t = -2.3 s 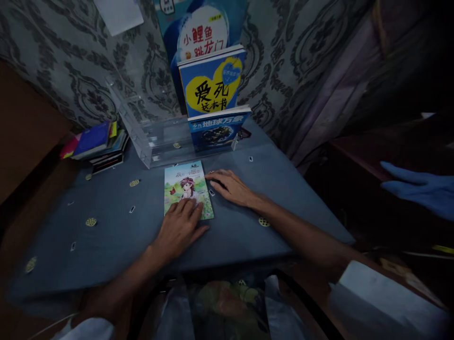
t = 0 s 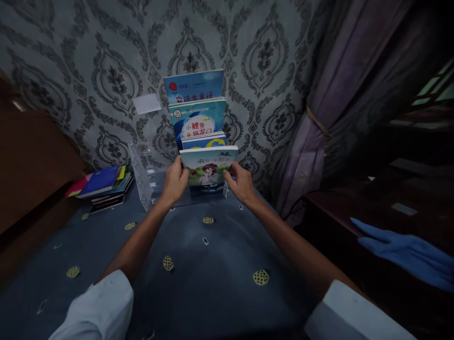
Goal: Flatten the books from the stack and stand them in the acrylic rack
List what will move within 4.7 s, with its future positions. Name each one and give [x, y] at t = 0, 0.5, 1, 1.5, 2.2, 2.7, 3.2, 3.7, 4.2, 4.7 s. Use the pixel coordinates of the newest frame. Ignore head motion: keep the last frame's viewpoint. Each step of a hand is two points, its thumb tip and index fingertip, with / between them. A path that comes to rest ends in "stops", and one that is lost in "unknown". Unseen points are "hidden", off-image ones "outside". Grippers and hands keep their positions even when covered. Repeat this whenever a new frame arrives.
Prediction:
small green book with a girl on the cover: [209, 169] [208, 180] stops
left hand: [185, 170]/[191, 162] [190, 177]/[189, 167] [190, 179]/[191, 179] [190, 179]/[192, 179] [191, 182]/[191, 181] [190, 182]/[192, 180] [190, 182]/[191, 180] [191, 182]/[192, 180] [192, 182]/[190, 176] [192, 177]/[188, 168]
right hand: [224, 170]/[224, 173] [225, 178]/[224, 172] [226, 176]/[219, 173] [226, 175]/[220, 173] [226, 177]/[220, 171] [226, 177]/[220, 172] [226, 176]/[221, 170] [226, 177]/[221, 171] [224, 174]/[223, 162] unknown

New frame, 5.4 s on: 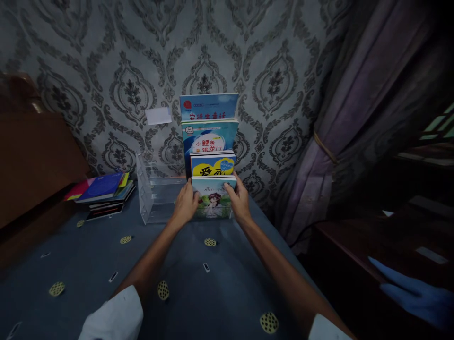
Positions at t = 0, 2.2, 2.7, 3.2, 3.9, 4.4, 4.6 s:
left hand: [195, 192]/[193, 178] [195, 191]/[193, 175] [194, 191]/[192, 176] [193, 175]/[192, 166] [191, 172]/[192, 171] stops

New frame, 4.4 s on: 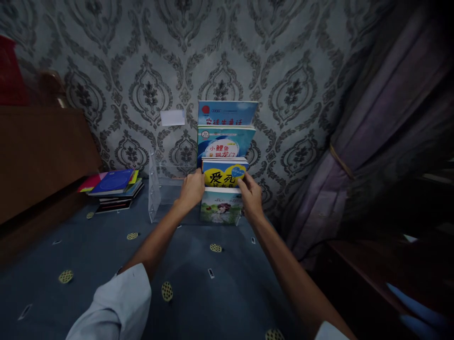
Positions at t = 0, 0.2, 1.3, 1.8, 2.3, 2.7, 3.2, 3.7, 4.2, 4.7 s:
left hand: [202, 176]/[203, 176] [202, 175]/[203, 174] [190, 204]/[193, 197] [200, 196]/[202, 201] [201, 195]/[202, 200] [203, 197]/[201, 200] [203, 196]/[199, 201] [204, 197]/[200, 199] [203, 199]/[199, 200] [178, 204]/[179, 203]
right hand: [237, 179]/[238, 166] [238, 178]/[236, 167] [249, 202]/[250, 193] [245, 198]/[238, 198] [242, 195]/[240, 194] [242, 195]/[237, 196] [242, 196]/[237, 196] [243, 198]/[239, 194] [242, 199]/[239, 195] [246, 205]/[247, 199]

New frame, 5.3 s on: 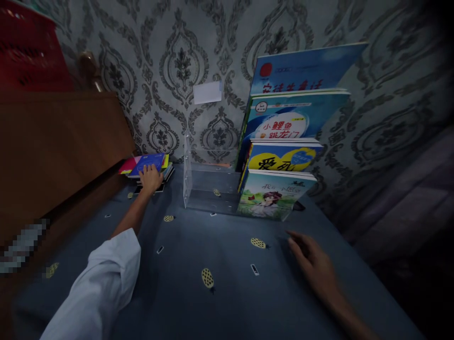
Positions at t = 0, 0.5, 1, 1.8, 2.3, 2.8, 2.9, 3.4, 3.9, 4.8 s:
thin blue book with a white circle of text: [148, 165] [149, 174] [171, 202] [229, 275] [228, 277] [227, 275] [226, 275] [227, 276] [229, 279] [225, 276]
left hand: [160, 172]/[155, 167] [154, 187]/[156, 185] unknown
right hand: [289, 239]/[285, 233] [287, 240]/[283, 235] [281, 242]/[274, 240] [244, 277]/[232, 263] [215, 258]/[209, 239] [239, 251]/[235, 234] [239, 251]/[234, 234] [239, 250]/[234, 234] [240, 251]/[234, 235] [210, 250]/[204, 237]

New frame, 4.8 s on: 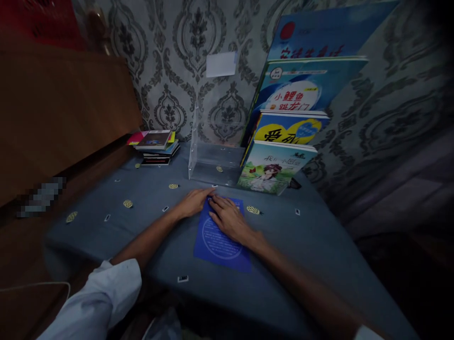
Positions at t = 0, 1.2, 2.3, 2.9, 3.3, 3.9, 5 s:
left hand: [204, 200]/[217, 189] [208, 199]/[218, 194] [224, 217]/[224, 199] [228, 219]/[226, 199] [227, 218]/[227, 199] [225, 215]/[227, 200] [225, 214]/[228, 200]
right hand: [211, 212]/[206, 202] [204, 246]/[193, 238] [234, 213]/[231, 203] stops

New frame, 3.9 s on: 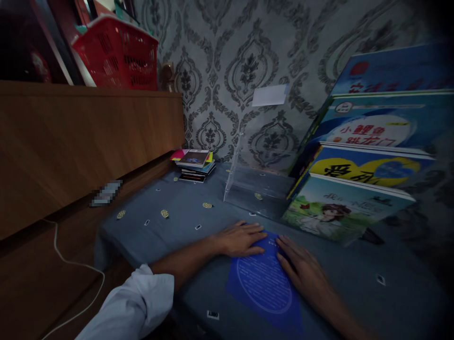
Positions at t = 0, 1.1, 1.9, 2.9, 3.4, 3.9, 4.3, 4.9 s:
left hand: [265, 253]/[267, 235] [264, 252]/[269, 236] [264, 250]/[267, 234] [254, 237]/[255, 229] [255, 238]/[260, 232] [259, 246]/[264, 233] [261, 249]/[278, 241] [281, 292]/[302, 274]
right hand: [276, 254]/[272, 240] [277, 254]/[270, 240] [276, 253]/[270, 240] [277, 253]/[270, 238] [277, 253]/[271, 238] [293, 244]/[281, 227] [295, 241]/[281, 226] [291, 244]/[278, 230]

